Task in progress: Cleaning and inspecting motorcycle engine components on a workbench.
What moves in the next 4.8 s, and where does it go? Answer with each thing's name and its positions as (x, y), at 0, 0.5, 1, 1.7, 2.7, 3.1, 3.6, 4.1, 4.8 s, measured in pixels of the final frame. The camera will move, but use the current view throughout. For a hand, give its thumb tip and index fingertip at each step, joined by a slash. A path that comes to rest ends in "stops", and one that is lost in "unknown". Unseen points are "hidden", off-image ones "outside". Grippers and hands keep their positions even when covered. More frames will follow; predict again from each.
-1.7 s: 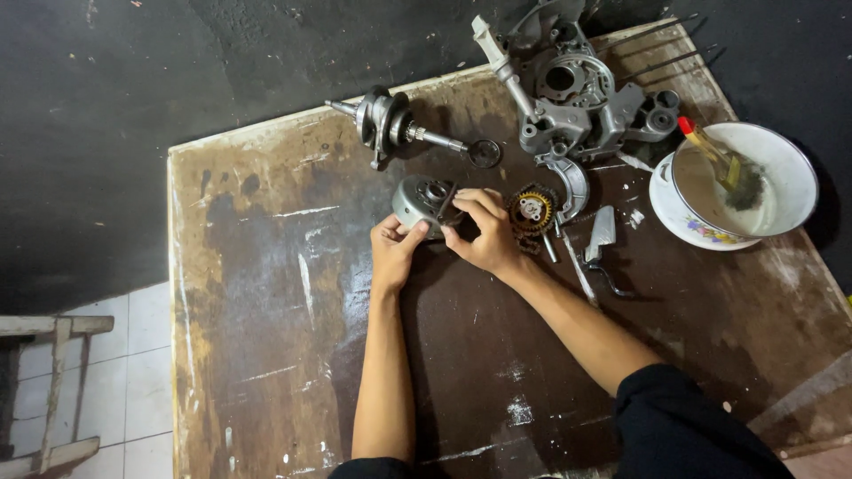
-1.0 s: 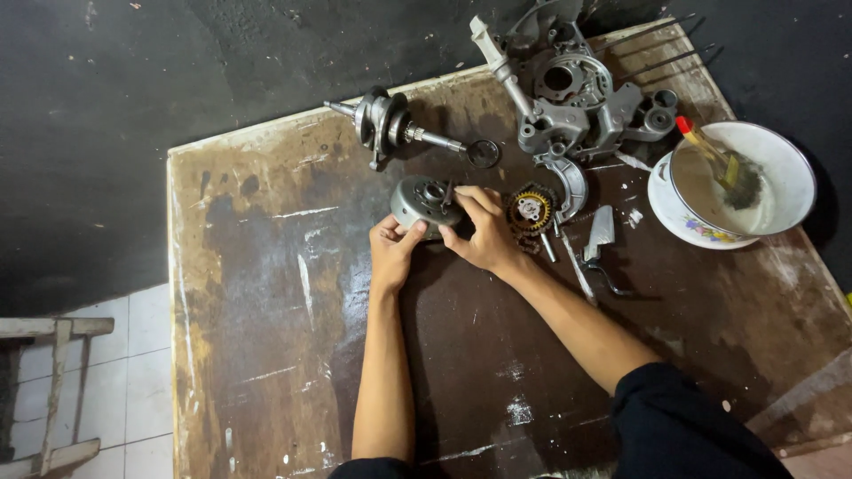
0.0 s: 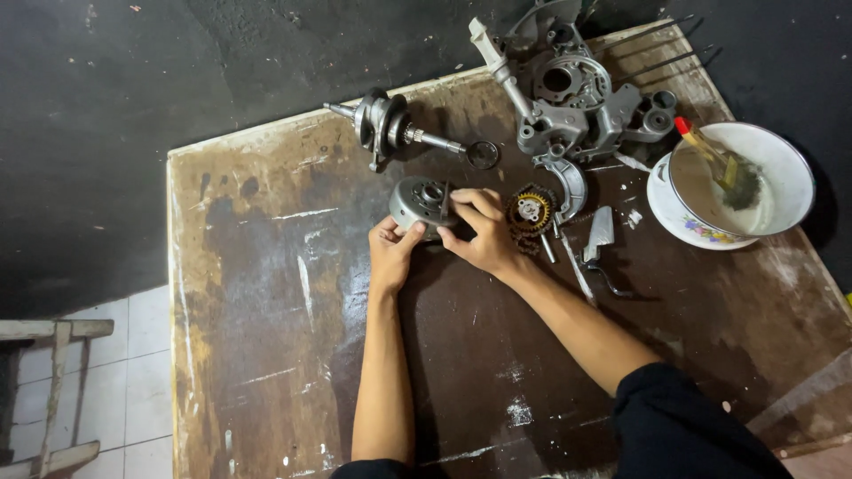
dark piece of sandpaper: (446, 204) (444, 207) (444, 205) (438, 211) (436, 219) (442, 212) (445, 198) (438, 208) (443, 201)
left hand: (421, 224)/(421, 214) (419, 222)/(420, 213) (413, 226)/(410, 204) (412, 223)/(413, 209) (407, 216)/(415, 208) (406, 215)/(416, 207) (387, 209)/(408, 203) (398, 213)/(411, 203) (391, 210)/(412, 205)

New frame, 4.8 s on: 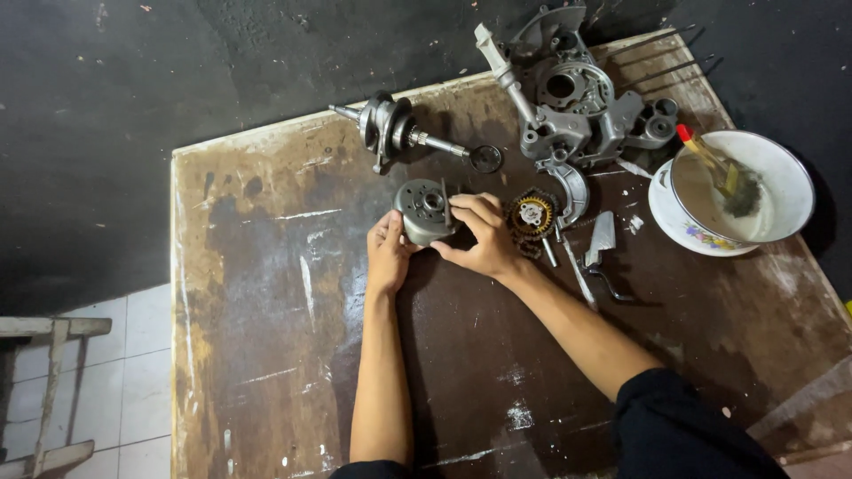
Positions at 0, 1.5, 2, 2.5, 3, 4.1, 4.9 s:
right hand: (438, 245)/(447, 212) (439, 241)/(445, 220) (439, 235)/(452, 202) (444, 236)/(452, 214) (444, 230)/(451, 209) (445, 222)/(449, 199) (445, 234)/(451, 221)

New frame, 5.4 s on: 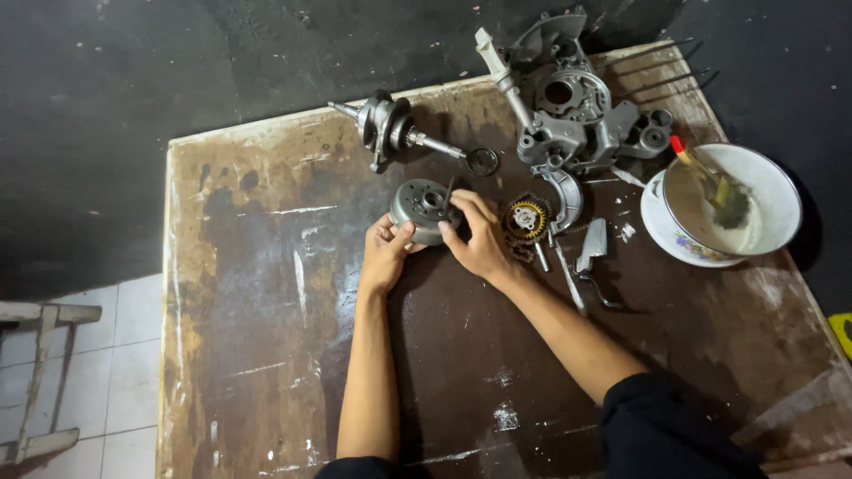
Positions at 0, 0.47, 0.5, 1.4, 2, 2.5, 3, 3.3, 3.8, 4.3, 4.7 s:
dark piece of sandpaper: (450, 196) (447, 197) (446, 205) (450, 199) (447, 209) (452, 197) (450, 197) (456, 189) (453, 195) (445, 207) (431, 223)
right hand: (443, 224)/(450, 200) (440, 232)/(447, 211) (441, 232)/(447, 216) (435, 236)/(449, 205) (436, 242)/(443, 220) (434, 237)/(451, 202) (436, 239)/(444, 214) (435, 240)/(449, 202) (460, 222)/(454, 204) (454, 221)/(452, 215) (433, 250)/(435, 229)

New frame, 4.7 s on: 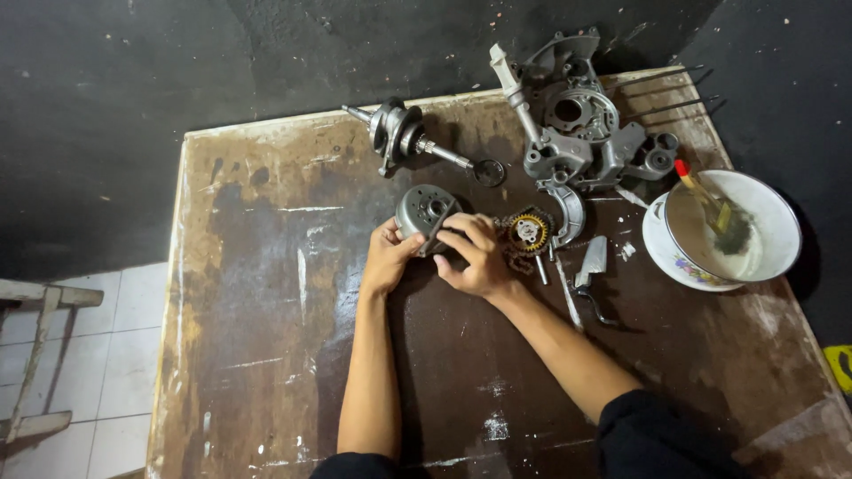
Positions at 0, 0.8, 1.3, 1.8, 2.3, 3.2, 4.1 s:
dark piece of sandpaper: (437, 230) (460, 213) (446, 222) (453, 219) (453, 220) (445, 224) (450, 220)
right hand: (437, 256)/(440, 236) (453, 230)/(459, 211) (444, 243)/(447, 228) (449, 234)/(452, 224) (445, 238)/(453, 221) (442, 248)/(445, 233) (447, 242)/(449, 230)

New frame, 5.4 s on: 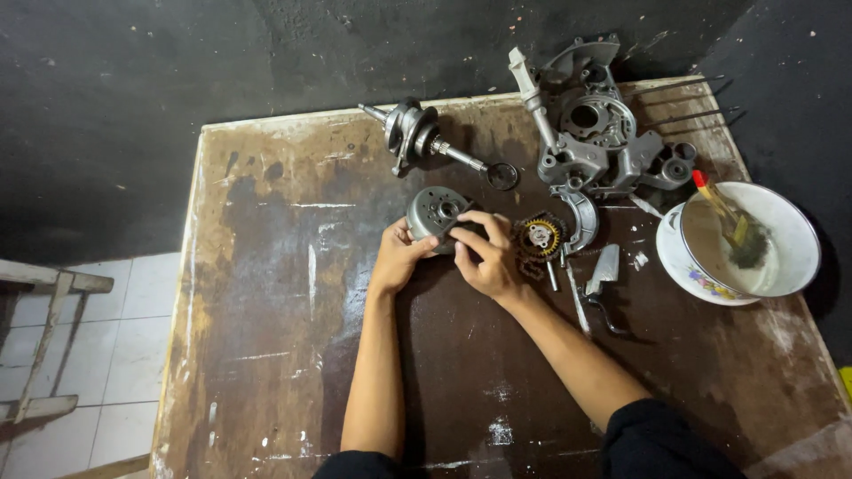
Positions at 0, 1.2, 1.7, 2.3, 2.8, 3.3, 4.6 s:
left hand: (436, 237)/(435, 220) (420, 222)/(432, 220) (420, 223)/(432, 220) (421, 222)/(433, 220) (420, 221)/(434, 222) (419, 221)/(433, 221) (409, 216)/(434, 218)
right hand: (458, 244)/(454, 230) (456, 242)/(458, 231) (457, 238)/(459, 225) (450, 251)/(452, 235) (462, 232)/(467, 217) (448, 258)/(451, 242) (460, 234)/(462, 227)

